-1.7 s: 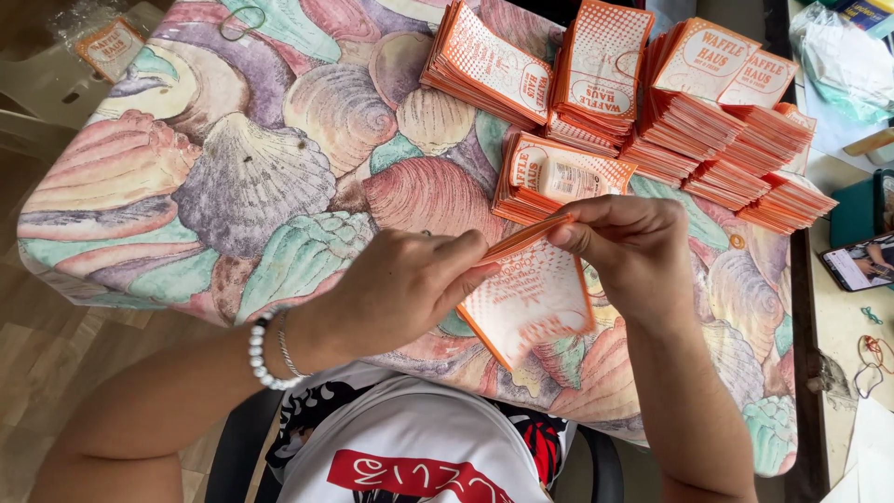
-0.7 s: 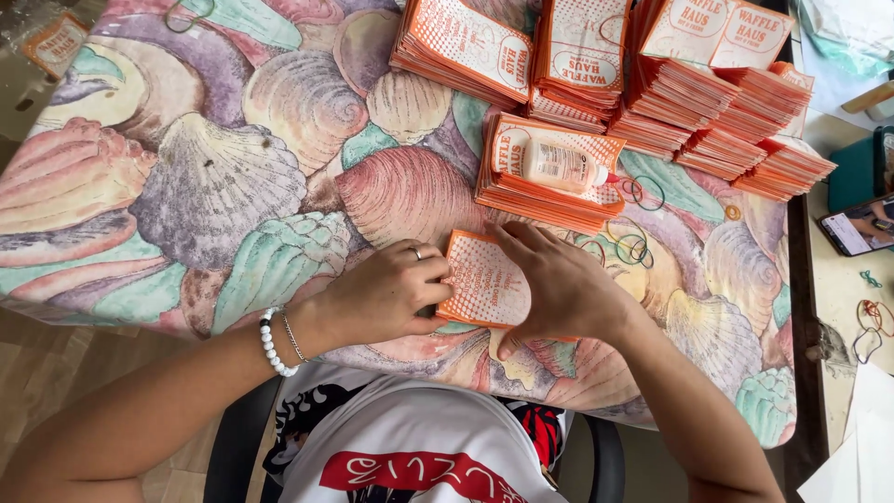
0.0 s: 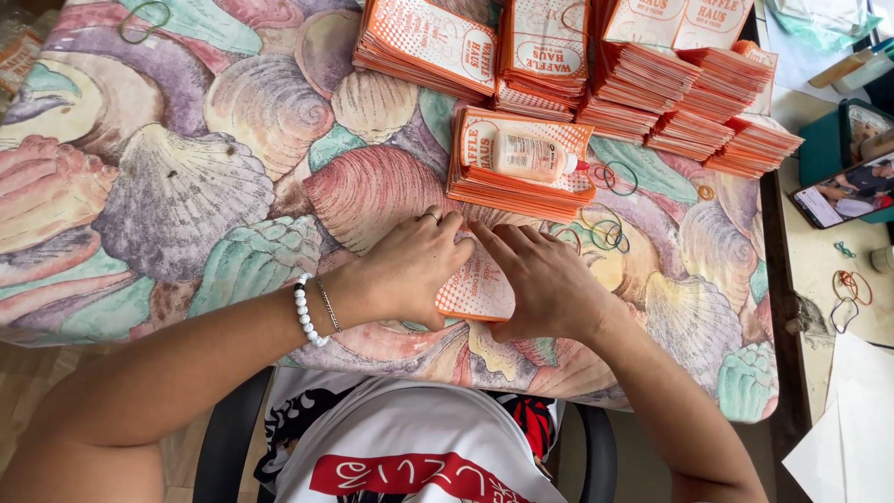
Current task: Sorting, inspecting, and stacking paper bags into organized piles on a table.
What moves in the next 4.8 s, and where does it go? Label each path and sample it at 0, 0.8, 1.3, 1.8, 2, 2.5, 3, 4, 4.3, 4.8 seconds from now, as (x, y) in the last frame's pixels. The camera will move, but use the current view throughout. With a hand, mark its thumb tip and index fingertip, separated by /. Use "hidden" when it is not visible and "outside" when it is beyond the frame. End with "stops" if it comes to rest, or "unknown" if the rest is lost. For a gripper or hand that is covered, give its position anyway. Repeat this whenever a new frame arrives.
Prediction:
stack of orange and white paper bags: (492, 279) (494, 281) (494, 281) (488, 276) (495, 280) (506, 280) (511, 278) (507, 288) (496, 279) (524, 255)
left hand: (435, 320)/(453, 261) (466, 338)/(462, 267) (458, 289)/(467, 231) (469, 310)/(449, 266) (464, 334)/(450, 270) (454, 328)/(487, 239) (454, 328)/(480, 237) (459, 335)/(488, 234) (499, 280)/(480, 213) (485, 217)/(492, 232)
right hand: (496, 332)/(477, 220) (453, 310)/(464, 244) (460, 332)/(481, 240) (506, 332)/(502, 229) (504, 345)/(503, 226) (534, 162)/(536, 143) (513, 247)/(498, 222) (511, 268)/(504, 253) (512, 264)/(507, 256) (543, 235)/(529, 236)

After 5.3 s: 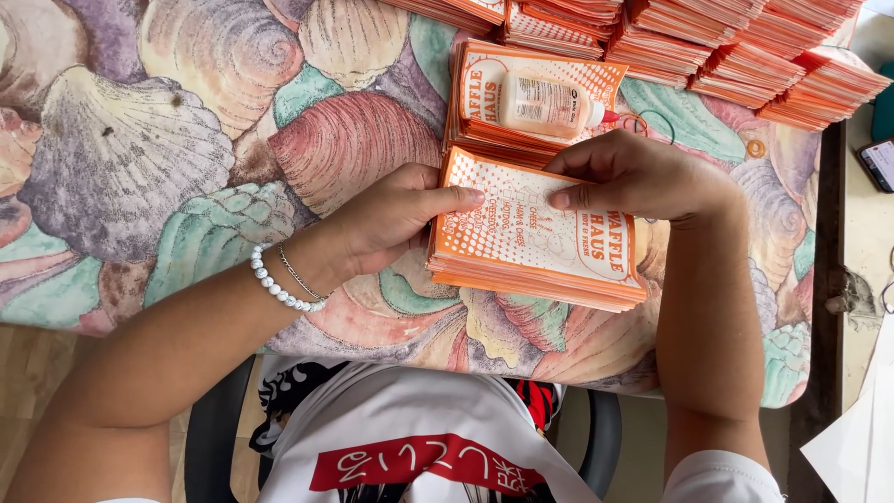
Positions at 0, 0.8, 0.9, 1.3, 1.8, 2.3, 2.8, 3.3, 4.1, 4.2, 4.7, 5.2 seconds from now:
stack of orange and white paper bags: (536, 231) (590, 14) (572, 31) (545, 50) (547, 68) (535, 83) (536, 82) (536, 85) (533, 88) (532, 89) (532, 90) (546, 97)
thick pile of orange and white paper bags: (534, 106) (534, 106) (534, 106) (534, 106) (534, 106) (534, 106) (534, 106) (534, 106) (534, 106) (534, 106) (534, 106) (527, 167)
white glue bottle with red tip: (548, 105) (533, 121) (531, 124) (668, 126) (689, 159) (709, 190) stops
left hand: (480, 195)/(492, 198) (496, 25)/(509, 28) (490, 40)/(501, 38) (480, 44)/(482, 50) (484, 55)/(484, 61) (487, 67)/(484, 69) (491, 68)/(479, 71) (488, 66)/(478, 71) (492, 68)/(473, 64) (491, 67)/(470, 64) (490, 68)/(470, 65) (505, 79)/(463, 87)
right hand: (556, 204)/(546, 202) (544, 159)/(540, 86) (537, 157)/(550, 101) (656, 173)/(677, 123) (599, 155)/(648, 54) (565, 134)/(560, 114) (568, 139)/(574, 81) (549, 171)/(577, 68) (536, 132)/(571, 70) (537, 131)/(571, 71) (513, 161)/(558, 71) (584, 112)/(609, 115)

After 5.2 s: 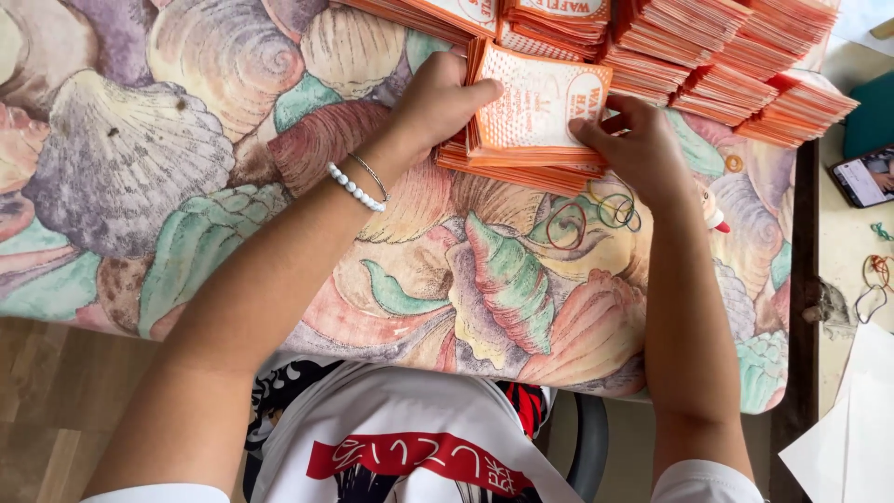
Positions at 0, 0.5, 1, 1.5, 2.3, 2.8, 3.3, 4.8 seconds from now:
stack of orange and white paper bags: (538, 106) (528, 112) (528, 105) (535, 113) (510, 133) (501, 129) (490, 108) (501, 122)
thick pile of orange and white paper bags: (517, 168) (506, 166) (500, 159) (509, 168) hidden hidden hidden hidden
left hand: (500, 89)/(459, 95) (499, 91)/(439, 46) (502, 105)/(448, 64) (504, 118)/(467, 75) (444, 164)/(441, 64) (434, 174)/(428, 65) (445, 184)/(423, 79) (458, 169)/(427, 69)
right hand: (574, 122)/(599, 125) (561, 130)/(588, 148) (564, 126)/(580, 136) (570, 130)/(581, 142) (558, 167)/(616, 83) (582, 186)/(664, 49) (467, 120)/(464, 33) (519, 242)/(527, 169)

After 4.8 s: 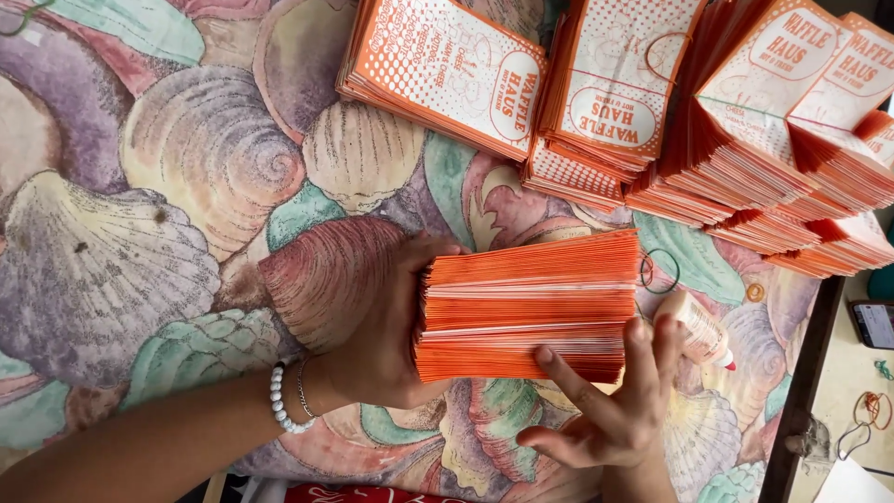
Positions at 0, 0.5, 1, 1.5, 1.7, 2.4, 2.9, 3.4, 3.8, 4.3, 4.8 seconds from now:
stack of orange and white paper bags: (528, 307) (525, 308) (523, 315) (524, 306) (520, 316) (534, 310) (526, 291) (540, 331) (481, 307) (487, 327) (485, 375)
thin rubber band: hidden hidden hidden hidden hidden hidden (646, 358) (629, 354) (664, 386) (602, 439) hidden
left hand: (474, 362)/(453, 252) (474, 366)/(454, 257) (466, 363)/(449, 255) (447, 351)/(451, 262) (457, 351)/(449, 262) (503, 371)/(600, 260) (485, 305)/(512, 261) (473, 341)/(466, 317) (456, 327)/(426, 316) (453, 355)/(444, 322) (435, 385)/(430, 341)
right hand: (528, 442)/(548, 354) (520, 421)/(569, 298) (711, 408)/(698, 264) (665, 428)/(744, 245) (533, 403)/(563, 248) (520, 345)/(524, 260) (618, 358)/(624, 330) (624, 371)/(640, 335) (660, 416)/(729, 393) (492, 483)/(586, 405) (505, 438)/(524, 340)

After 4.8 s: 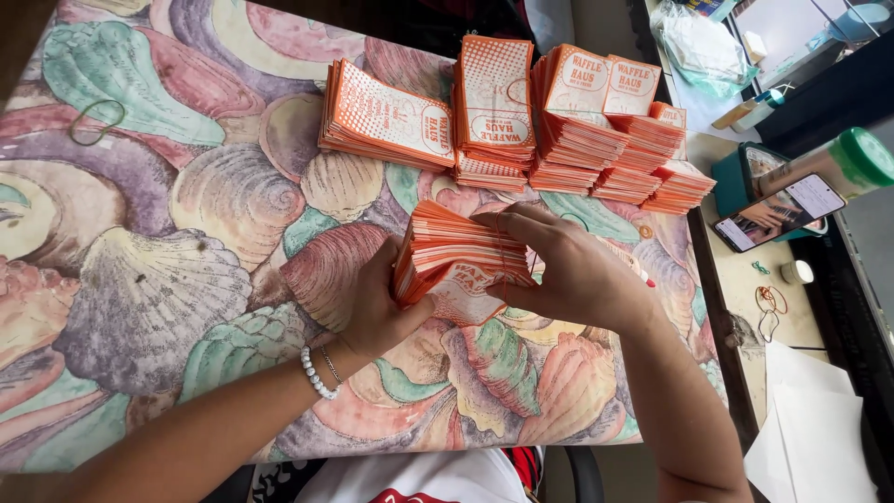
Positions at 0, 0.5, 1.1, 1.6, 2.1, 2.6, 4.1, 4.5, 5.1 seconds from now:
stack of orange and white paper bags: (464, 263) (503, 278) (469, 300) (470, 303) (467, 300) (479, 291) (466, 291) (461, 296) (460, 250)
thin rubber band: hidden hidden hidden hidden (494, 245) (482, 273) (471, 298) (470, 304) hidden
left hand: (434, 296)/(423, 263) (507, 263)/(504, 269) (497, 282)/(496, 263) (512, 294)/(515, 281) (477, 240)/(429, 248) (465, 387)/(426, 386) (471, 290)/(424, 273) (453, 291)/(409, 301) (462, 267)/(436, 216)
right hand: (487, 288)/(478, 219) (498, 281)/(500, 262) (504, 276)/(503, 259) (498, 285)/(510, 275) (512, 290)/(478, 252) (512, 292)/(475, 256) (500, 305)/(488, 222) (481, 329)/(487, 240) (462, 289)/(457, 278)

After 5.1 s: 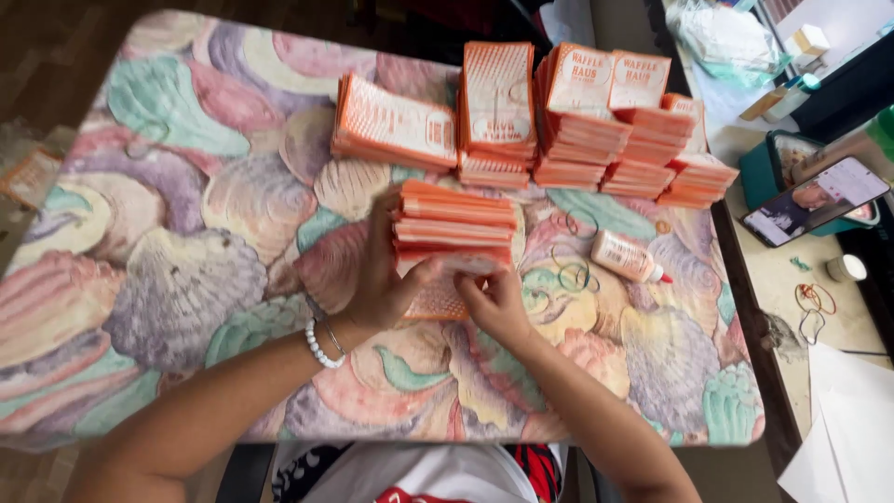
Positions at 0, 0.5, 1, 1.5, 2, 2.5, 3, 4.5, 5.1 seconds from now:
stack of orange and white paper bags: (453, 245) (465, 252) (465, 248) (443, 254) (493, 241) (467, 251) (452, 244) (463, 247) (449, 257)
thin rubber band: hidden hidden hidden hidden (502, 233) (472, 246) (471, 232) hidden (466, 240)
left hand: (440, 254)/(418, 207) (412, 244)/(435, 190) (437, 202)/(460, 179) (400, 209)/(401, 156) (447, 316)/(404, 192) (425, 269)/(415, 234) (418, 274)/(413, 235) (434, 265)/(453, 219) (423, 279)/(438, 195)
right hand: (464, 287)/(458, 276) (461, 281)/(454, 259) (523, 214)/(510, 160) (487, 270)/(454, 175) (547, 251)/(555, 226) (515, 274)/(548, 190) (474, 237)/(481, 239) (468, 210)/(470, 184) (485, 260)/(477, 228)

